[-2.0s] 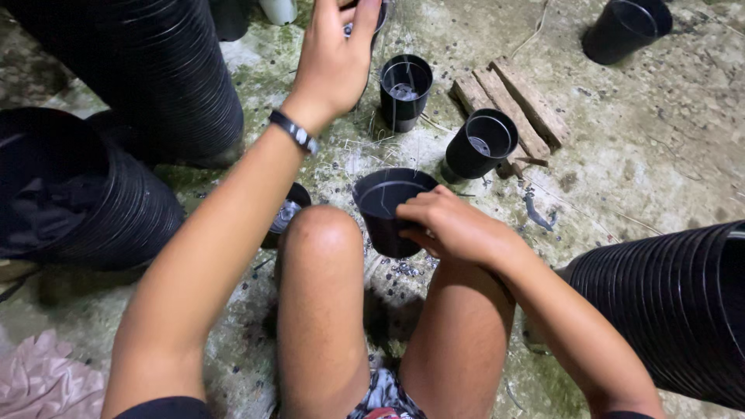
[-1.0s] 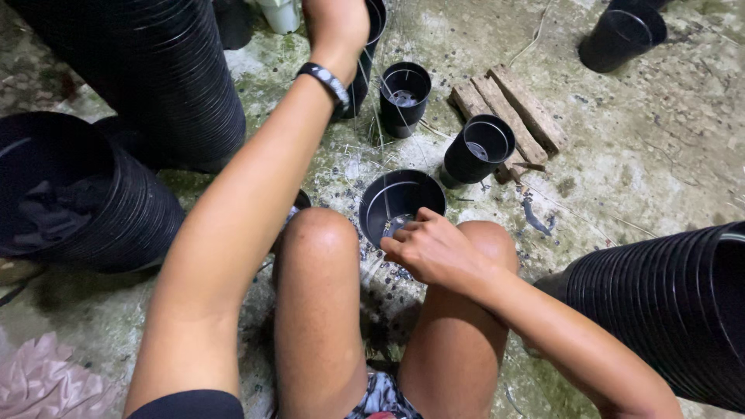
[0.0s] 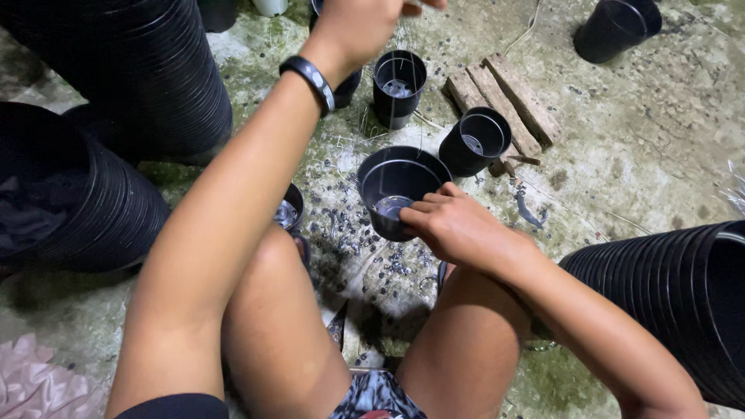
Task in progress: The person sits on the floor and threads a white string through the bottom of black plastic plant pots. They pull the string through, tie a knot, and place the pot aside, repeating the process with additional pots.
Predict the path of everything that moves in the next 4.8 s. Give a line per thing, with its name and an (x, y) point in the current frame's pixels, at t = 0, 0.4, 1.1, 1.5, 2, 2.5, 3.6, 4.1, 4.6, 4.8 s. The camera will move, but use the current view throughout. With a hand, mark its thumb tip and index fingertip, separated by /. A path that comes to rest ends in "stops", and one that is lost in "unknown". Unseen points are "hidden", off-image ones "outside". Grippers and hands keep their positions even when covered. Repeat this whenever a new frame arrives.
black plastic plant pot: (402, 190) (396, 142) (365, 16) (360, 23) (359, 26) (363, 61) stops
bunch of thin white strings: hidden hidden (345, 120) (345, 120) (345, 120) (345, 120) (375, 136) (359, 118) (301, 105) (321, 96)
right hand: (415, 234)/(410, 220) (435, 201)/(416, 180) (407, 118)/(397, 101) (391, 108)/(399, 114) (400, 116)/(412, 96) (411, 213)/(408, 205) (324, 132)/(324, 116) (322, 108)/(323, 107) (349, 169)/(346, 168) (349, 162)/(349, 159)

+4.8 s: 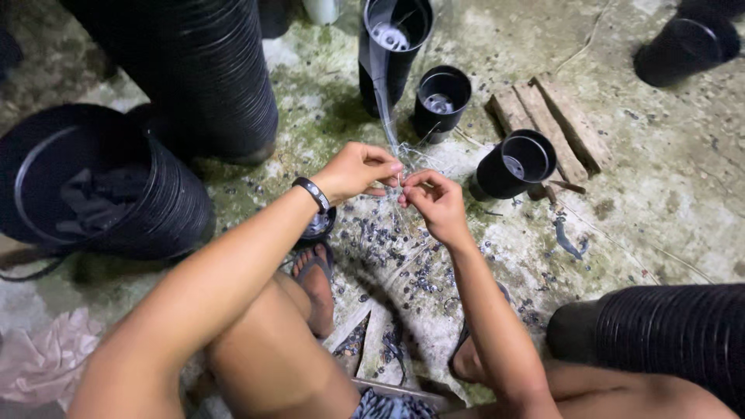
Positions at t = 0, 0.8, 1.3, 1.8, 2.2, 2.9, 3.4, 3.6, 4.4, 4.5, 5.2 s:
bunch of thin white strings: (393, 145) (394, 108) (399, 111) (345, 128) (341, 160) (367, 162) (370, 168) (368, 171) (367, 168) (373, 170) (430, 187)
left hand: (397, 168)/(397, 175) (397, 134)/(400, 136) (399, 95)/(401, 100) (341, 66)/(345, 70) (321, 59)/(324, 62) (333, 50)/(335, 51) (332, 63)/(328, 60) (330, 65)/(324, 61) (322, 80)/(308, 77) (320, 83)/(307, 80) (348, 145)/(340, 130)
right hand: (408, 188)/(407, 185) (422, 165)/(408, 162) (418, 167)/(409, 156) (384, 216)/(376, 207) (389, 246)/(380, 237) (440, 238)/(422, 230) (450, 250)/(426, 242) (449, 252)/(425, 244) (454, 234)/(436, 225) (466, 226)/(449, 212) (539, 200)/(533, 193)

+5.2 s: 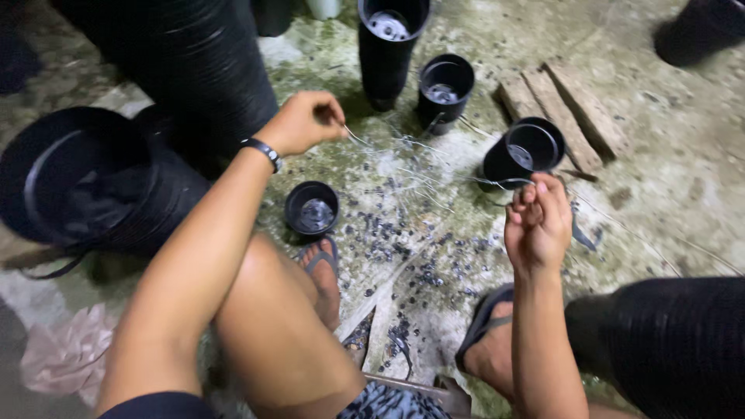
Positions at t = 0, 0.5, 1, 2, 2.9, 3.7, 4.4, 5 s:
bunch of thin white strings: (431, 161) (464, 157) (437, 197) (398, 210) (349, 256) (378, 242) (437, 190) (485, 162)
left hand: (350, 135)/(342, 121) (465, 198)/(471, 187) (441, 185)/(443, 178) (402, 196)/(402, 185) (370, 233)/(359, 242) (362, 249)/(366, 241) (427, 201)/(434, 194) (468, 171)/(475, 166)
right hand: (544, 183)/(538, 177) (530, 132)/(524, 129) (467, 183)/(464, 189) (405, 227)/(397, 232) (354, 254)/(352, 262) (389, 236)/(389, 237) (455, 169)/(446, 168) (499, 161)/(495, 154)

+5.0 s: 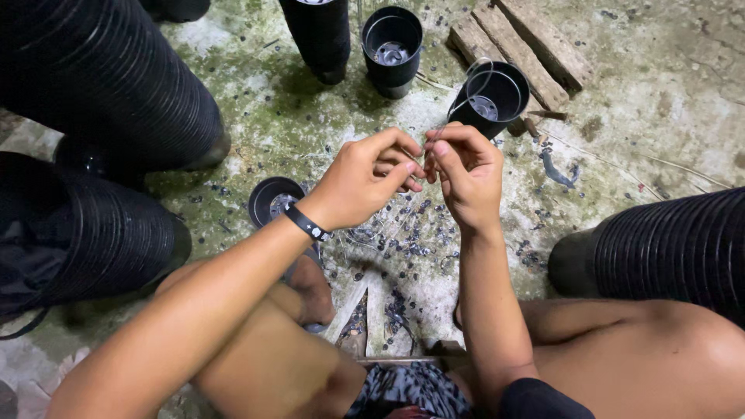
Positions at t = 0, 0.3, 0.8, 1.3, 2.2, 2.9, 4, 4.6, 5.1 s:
bunch of thin white strings: (424, 151) (422, 168) (423, 174) (420, 174) (401, 158) (270, 86) (262, 60) (314, 68) (332, 78)
left hand: (407, 166)/(414, 159) (412, 177)/(411, 174) (415, 186)/(416, 179) (413, 186)/(407, 186) (406, 150)/(402, 150) (257, 54)/(262, 63) (237, 27)/(242, 36) (318, 82)/(322, 86) (344, 88)/(345, 91)
right hand: (438, 147)/(433, 140) (430, 157)/(428, 154) (434, 159)/(429, 154) (431, 163)/(433, 160) (403, 168)/(406, 163) (441, 152)/(444, 134) (377, 189)/(378, 203) (396, 171)/(401, 162) (391, 164)/(394, 145)

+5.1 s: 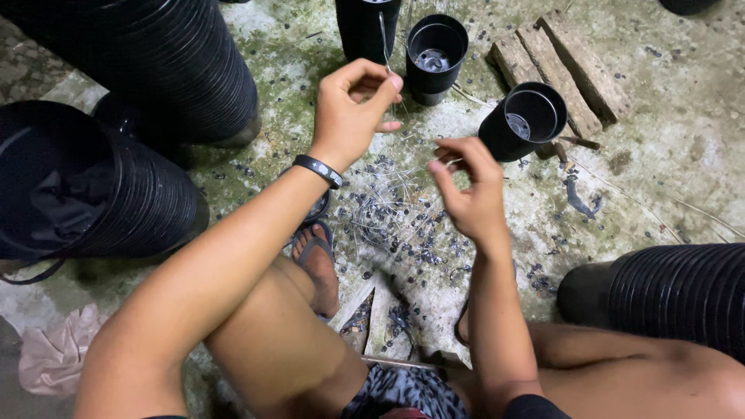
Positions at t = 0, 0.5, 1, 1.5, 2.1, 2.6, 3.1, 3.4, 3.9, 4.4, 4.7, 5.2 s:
black plastic plant pot: (318, 206) (318, 206) (318, 206) (318, 206) (318, 206) (318, 206) (318, 206) (318, 206) (314, 190) (291, 185) (285, 186) (294, 151)
bunch of thin white strings: (388, 70) (383, 67) (327, 69) (319, 70) (323, 58) (325, 66) (364, 74) (454, 88) hidden hidden hidden (707, 27)
left hand: (398, 81)/(397, 84) (393, 81)/(381, 81) (319, 36)/(311, 37) (311, 31)/(308, 35) (318, 30)/(310, 40) (312, 31)/(305, 36) (291, 28)/(310, 26) (333, 124)/(327, 123) (332, 211)/(334, 212) (294, 203)/(298, 206) (283, 205)/(289, 205) (284, 147)/(279, 134)
right hand: (430, 164)/(435, 145) (424, 175)/(416, 172) (434, 194)/(421, 199) (428, 192)/(429, 200) (410, 173)/(420, 181) (407, 194)/(405, 205) (440, 167)/(436, 178) (508, 100)/(502, 115) (654, 32)/(647, 52) (726, 26)/(702, 55) (733, 36)/(717, 63) (695, 59)/(675, 77)

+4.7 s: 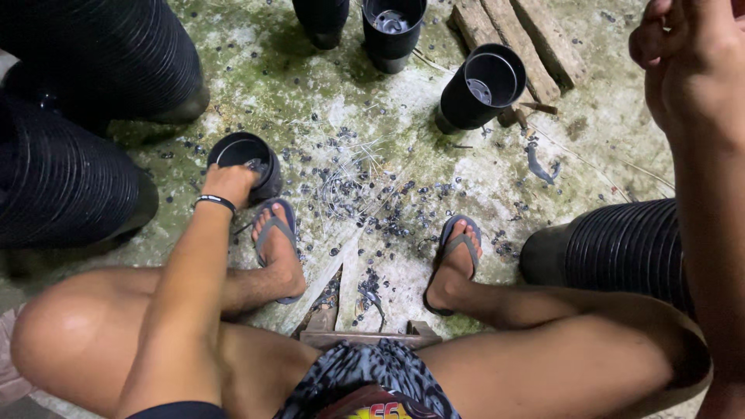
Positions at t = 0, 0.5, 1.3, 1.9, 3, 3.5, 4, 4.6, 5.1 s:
black plastic plant pot: (244, 164) (248, 123) (433, 90) (429, 93) (417, 88) (417, 86) (414, 82) (409, 92) (417, 99)
bunch of thin white strings: hidden outside (487, 40) (486, 47) (481, 23) (474, 18) (466, 20) (426, 3) (414, 5)
left hand: (244, 185)/(252, 185) (237, 120)/(231, 106) (432, 96)/(429, 70) (436, 93)/(432, 68) (433, 93)/(433, 67) (435, 92)/(433, 64) (435, 92)/(434, 65) (445, 87)/(433, 69) (440, 87)/(437, 82)
right hand: outside/(679, 22) (660, 15)/(640, 35) (484, 80)/(476, 76) (461, 85)/(455, 78) (456, 87)/(454, 82) (459, 84)/(455, 79) (453, 86)/(453, 79) (442, 98)/(439, 83) (442, 101)/(444, 91)

